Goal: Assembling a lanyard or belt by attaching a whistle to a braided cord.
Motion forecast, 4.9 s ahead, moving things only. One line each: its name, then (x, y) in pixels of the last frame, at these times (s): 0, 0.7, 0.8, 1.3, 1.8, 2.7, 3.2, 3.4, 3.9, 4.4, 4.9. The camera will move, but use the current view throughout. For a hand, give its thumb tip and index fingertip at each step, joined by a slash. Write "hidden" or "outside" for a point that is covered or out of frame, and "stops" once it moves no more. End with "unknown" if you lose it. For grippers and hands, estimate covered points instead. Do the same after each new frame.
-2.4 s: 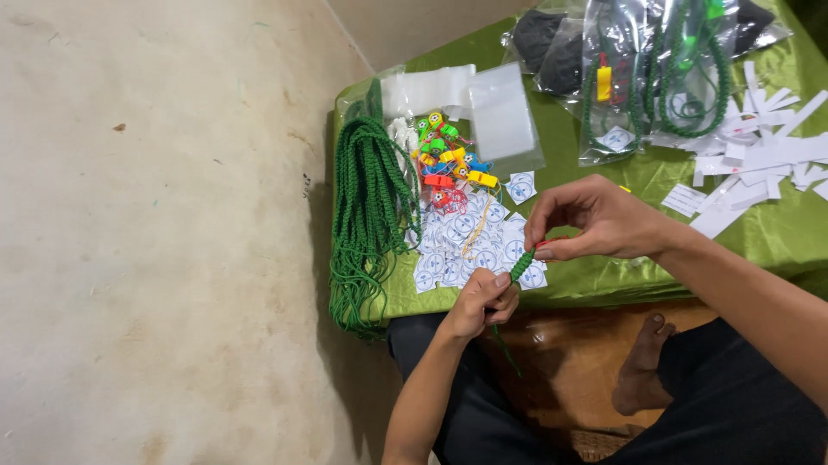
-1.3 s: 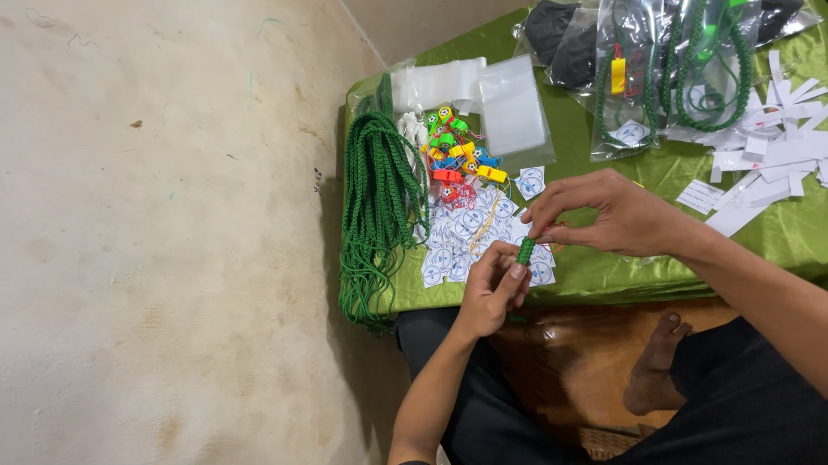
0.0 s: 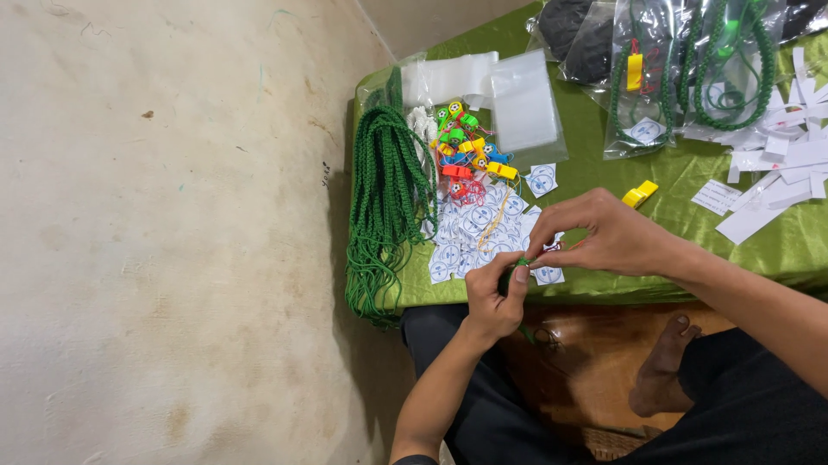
green braided cord: (520, 264) (508, 252) (504, 250) (501, 250) (501, 248) (518, 267) (522, 271) (520, 270) (521, 273) (510, 315) (524, 319)
yellow whistle with red string: (639, 194) (636, 196) (635, 195) (632, 196) (632, 196) (634, 197) (632, 196) (633, 196) (605, 223) (550, 266) (532, 290)
left hand: (520, 264)/(533, 260) (507, 255)/(523, 254) (504, 254)/(519, 254) (500, 254)/(516, 263) (499, 251)/(517, 259) (518, 267)/(528, 280) (519, 269)/(527, 283) (521, 272)/(531, 282) (519, 275)/(521, 290) (514, 271)/(525, 282) (510, 273)/(515, 288)
right hand: (532, 265)/(528, 262) (526, 252)/(520, 255) (524, 253)/(516, 255) (513, 248)/(509, 242) (518, 247)/(506, 245) (527, 271)/(517, 260) (527, 275)/(528, 270) (532, 275)/(533, 269) (558, 248)/(553, 240) (598, 210)/(589, 195) (655, 169)/(653, 153)

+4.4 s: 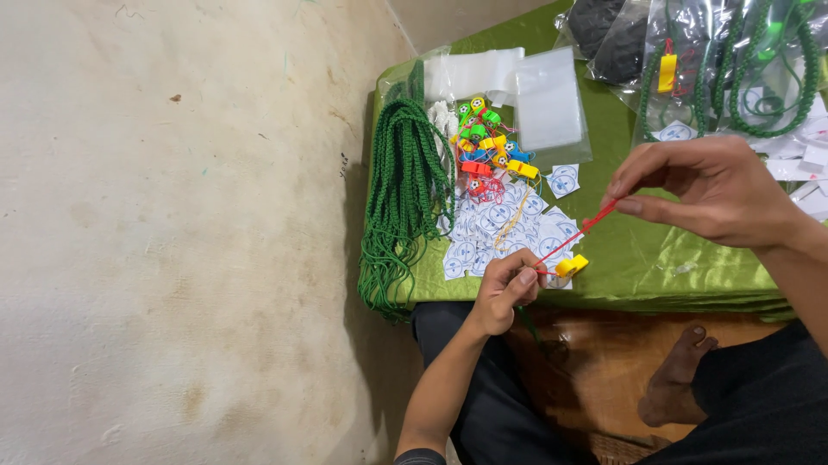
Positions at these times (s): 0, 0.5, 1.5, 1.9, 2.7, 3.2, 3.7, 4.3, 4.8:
yellow whistle with red string: (571, 266) (550, 290) (519, 249) (513, 245) (543, 262) (556, 287) (550, 291) (547, 274) (546, 254)
left hand: (532, 270)/(542, 282) (528, 271)/(532, 287) (477, 260)/(481, 278) (476, 254)/(480, 270) (525, 261)/(526, 276) (532, 265)/(534, 285) (530, 264)/(527, 283) (532, 264)/(535, 281) (536, 260)/(542, 266)
right hand: (625, 211)/(616, 196) (687, 172)/(686, 155) (587, 262)/(581, 266) (578, 296)/(578, 294) (642, 268)/(628, 251) (569, 263)/(555, 253) (546, 271)/(533, 271) (606, 208)/(594, 203) (664, 171)/(658, 166)

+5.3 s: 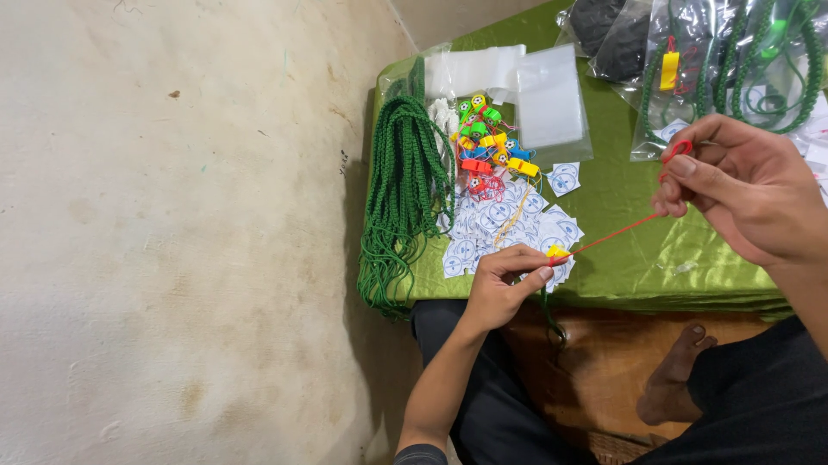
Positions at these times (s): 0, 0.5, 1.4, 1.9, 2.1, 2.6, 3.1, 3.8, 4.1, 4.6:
green braided cord: (545, 302) (563, 310) (593, 331) (570, 306) (568, 308) (567, 301) (559, 308) (559, 307) (547, 314) (543, 311)
yellow whistle with red string: (556, 254) (570, 275) (598, 297) (591, 265) (592, 264) (590, 264) (599, 277) (584, 294) (574, 282) (564, 266)
left hand: (551, 270)/(558, 260) (565, 291)/(565, 284) (579, 298)/(588, 302) (563, 280)/(570, 273) (562, 275)/(568, 270) (568, 276)/(569, 273) (572, 275)/(570, 274) (563, 271)/(563, 269) (556, 268)/(558, 266) (550, 265)/(551, 264)
right hand: (676, 165)/(670, 160) (658, 195)/(653, 191) (614, 263)/(596, 256) (574, 279)/(562, 274) (576, 279)/(566, 273) (577, 276)/(580, 278) (572, 278)/(589, 282) (570, 275)/(581, 275) (576, 247)/(583, 253) (626, 184)/(619, 192)

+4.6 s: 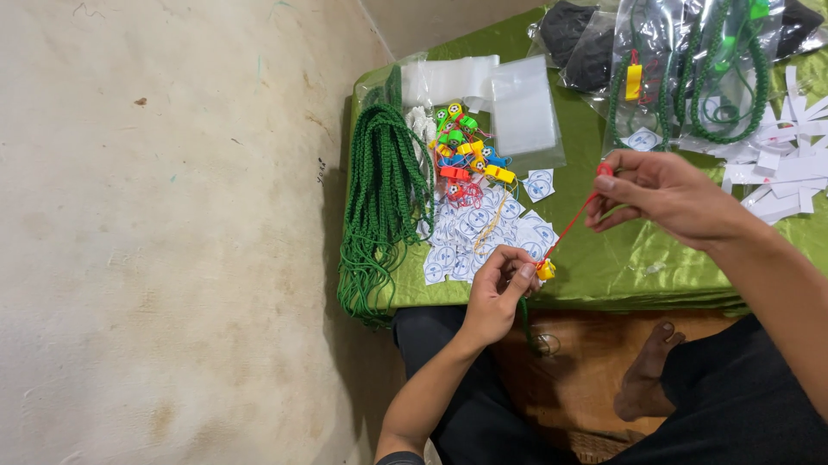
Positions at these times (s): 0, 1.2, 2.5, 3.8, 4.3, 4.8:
green braided cord: (525, 314) (525, 308) (528, 331) (513, 297) (528, 287) (521, 285)
yellow whistle with red string: (545, 269) (549, 268) (531, 313) (495, 275) (472, 272) (464, 266)
left hand: (531, 268)/(532, 267) (508, 253)/(515, 255) (525, 268)/(530, 270) (520, 267)/(526, 262) (496, 257)/(498, 257) (483, 255)/(488, 254)
right hand: (601, 189)/(594, 196) (537, 287)/(530, 261) (532, 269)/(512, 253) (559, 242)/(556, 247) (571, 248)/(570, 254) (570, 241)/(567, 244)

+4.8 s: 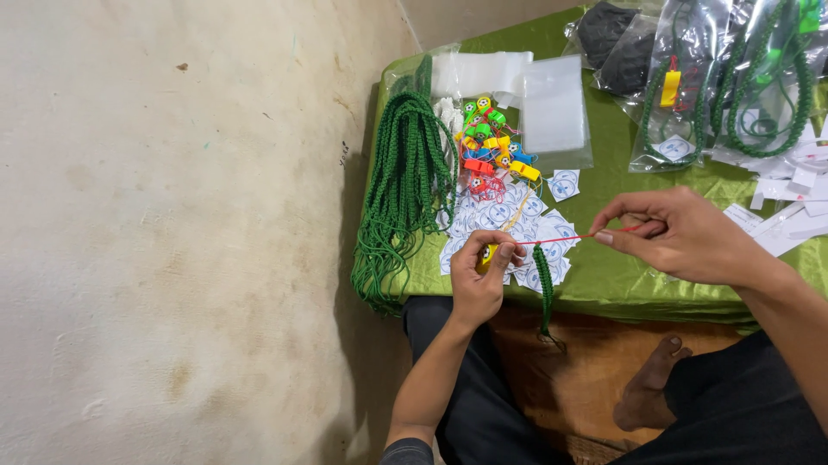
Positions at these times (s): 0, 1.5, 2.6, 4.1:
green braided cord: (545, 279) (530, 285) (569, 192) (603, 124)
yellow whistle with red string: (488, 256) (473, 244) (659, 161) (615, 289)
left hand: (510, 246)/(513, 246) (479, 240)/(487, 227) (514, 266)/(545, 262) (514, 128)/(521, 122)
right hand: (599, 239)/(594, 242) (528, 285)/(538, 289) (658, 131)/(637, 158) (600, 159)/(580, 161)

